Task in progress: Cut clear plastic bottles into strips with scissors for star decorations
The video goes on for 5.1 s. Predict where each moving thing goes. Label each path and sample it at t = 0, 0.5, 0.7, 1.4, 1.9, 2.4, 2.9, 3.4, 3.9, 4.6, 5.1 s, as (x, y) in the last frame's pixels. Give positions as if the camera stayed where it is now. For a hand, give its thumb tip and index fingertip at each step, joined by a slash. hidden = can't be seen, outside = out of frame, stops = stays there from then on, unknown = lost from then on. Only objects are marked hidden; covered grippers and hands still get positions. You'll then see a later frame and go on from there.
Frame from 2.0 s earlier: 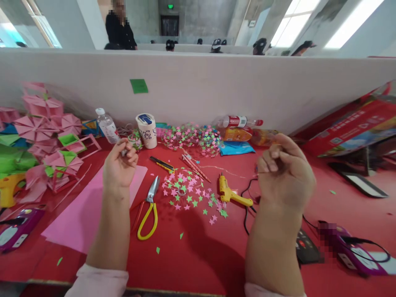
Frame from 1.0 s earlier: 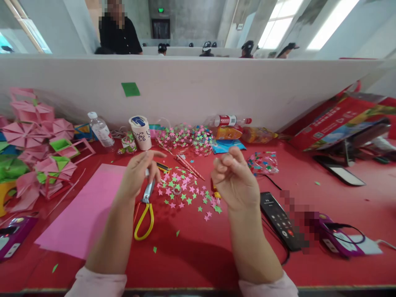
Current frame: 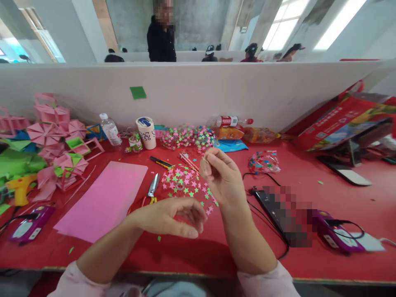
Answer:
thin wire light string with small white battery box: (201, 186) (177, 239) (179, 241) (177, 236) (179, 235) (179, 234) (179, 234) (179, 234) (179, 234) (178, 236) (176, 236)
left hand: (199, 238)/(204, 219) (177, 172)/(174, 175) (181, 176)/(177, 177) (178, 171)/(181, 179) (179, 170)/(179, 177) (179, 169)/(181, 173) (175, 167)/(178, 168) (187, 175)/(185, 183) (187, 174)/(189, 176) (183, 174)/(181, 183) (186, 180)/(183, 186)
right hand: (207, 153)/(207, 158) (189, 160)/(186, 163) (192, 162)/(189, 160) (185, 174)/(182, 169) (192, 171)/(192, 177) (180, 179)/(185, 173) (175, 189)/(181, 188) (184, 176)/(191, 179) (187, 172)/(190, 180) (181, 155)/(191, 170) (182, 153)/(192, 164)

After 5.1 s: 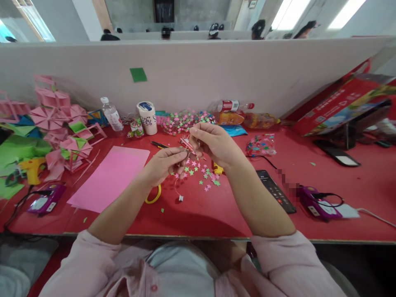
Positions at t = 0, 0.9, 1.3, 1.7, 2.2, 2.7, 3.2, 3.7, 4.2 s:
left hand: (189, 153)/(187, 160) (181, 149)/(176, 164) (183, 156)/(181, 165) (179, 151)/(181, 158) (182, 156)/(183, 163) (182, 153)/(185, 159) (180, 155)/(177, 146) (180, 158)/(186, 150) (186, 156)/(191, 164)
right hand: (186, 127)/(195, 138) (191, 152)/(188, 156) (191, 148)/(188, 150) (187, 150)/(188, 155) (192, 151)/(191, 158) (178, 163)/(182, 176) (180, 160)/(178, 159) (181, 155)/(185, 161) (189, 148)/(192, 156)

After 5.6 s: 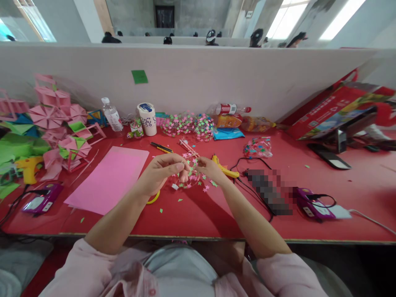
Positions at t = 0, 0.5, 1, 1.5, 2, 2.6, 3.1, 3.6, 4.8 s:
thin wire light string with small white battery box: (175, 186) (160, 183) (172, 173) (173, 174) (172, 176) (173, 179) (173, 181) (174, 183) (181, 191)
clear plastic strip decoration with pink and green stars: (187, 169) (181, 162) (179, 153) (182, 147) stops
left hand: (184, 164)/(189, 167) (162, 125)/(164, 128) (168, 137)/(170, 140) (184, 150)/(184, 155) (185, 152)/(185, 153) (179, 149)/(179, 146) (185, 154)/(186, 152) (182, 155)/(181, 157) (183, 153)/(177, 155)
right hand: (193, 167)/(194, 164) (189, 158)/(189, 154) (186, 152)/(187, 147) (189, 148)/(178, 144) (192, 147)/(187, 154) (178, 155)/(175, 158) (185, 146)/(182, 150) (189, 145)/(185, 139) (183, 150)/(184, 152)

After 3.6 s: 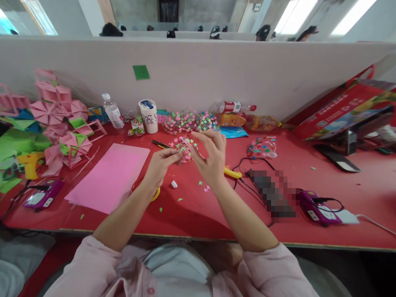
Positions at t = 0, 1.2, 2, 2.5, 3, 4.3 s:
thin wire light string with small white battery box: (174, 183) (181, 191) (187, 180) (172, 187) hidden (180, 159)
right hand: (190, 144)/(186, 137) (184, 149)/(185, 151) (187, 146)/(188, 148) (186, 147)/(187, 149) (184, 155)/(175, 153) (182, 155)/(181, 158)

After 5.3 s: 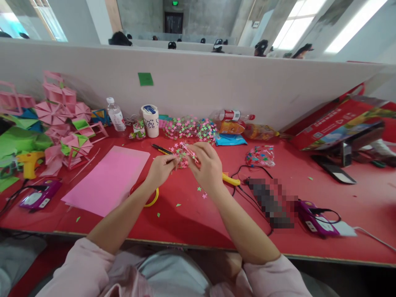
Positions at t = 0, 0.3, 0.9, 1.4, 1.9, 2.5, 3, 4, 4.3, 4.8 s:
thin wire light string with small white battery box: (179, 161) (178, 163) (176, 166) (175, 170) (178, 172) (176, 173) (169, 172) (176, 172) stops
left hand: (180, 159)/(178, 168) (176, 163)/(178, 170) (180, 164)/(178, 172) (182, 157)/(180, 157) (183, 157)/(180, 157) (177, 158)/(178, 159) (177, 159)/(173, 165) (180, 166)/(178, 166) stops
right hand: (187, 155)/(182, 151) (181, 163)/(178, 166) (183, 163)/(181, 167) (181, 160)/(183, 162) (179, 161)/(180, 163) (179, 157)/(180, 161) (181, 155)/(179, 150) (178, 160)/(180, 163) stops

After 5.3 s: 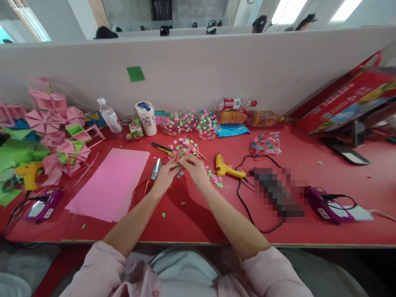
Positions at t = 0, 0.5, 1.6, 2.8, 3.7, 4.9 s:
thin wire light string with small white battery box: (180, 174) (179, 175) (179, 173) (183, 176) (200, 157) (182, 156)
clear plastic strip decoration with pink and green stars: (184, 149) (185, 150) (185, 151) (184, 151) (184, 151) (168, 146)
left hand: (181, 165)/(184, 168) (176, 161)/(179, 164) (176, 165)/(179, 163) (177, 168)/(179, 171) (175, 150)/(181, 145) (181, 153)/(179, 150)
right hand: (180, 159)/(180, 163) (175, 169)/(175, 168) (178, 167)/(176, 169) (179, 170)/(177, 172) (201, 154)/(200, 155) (187, 164)/(186, 169)

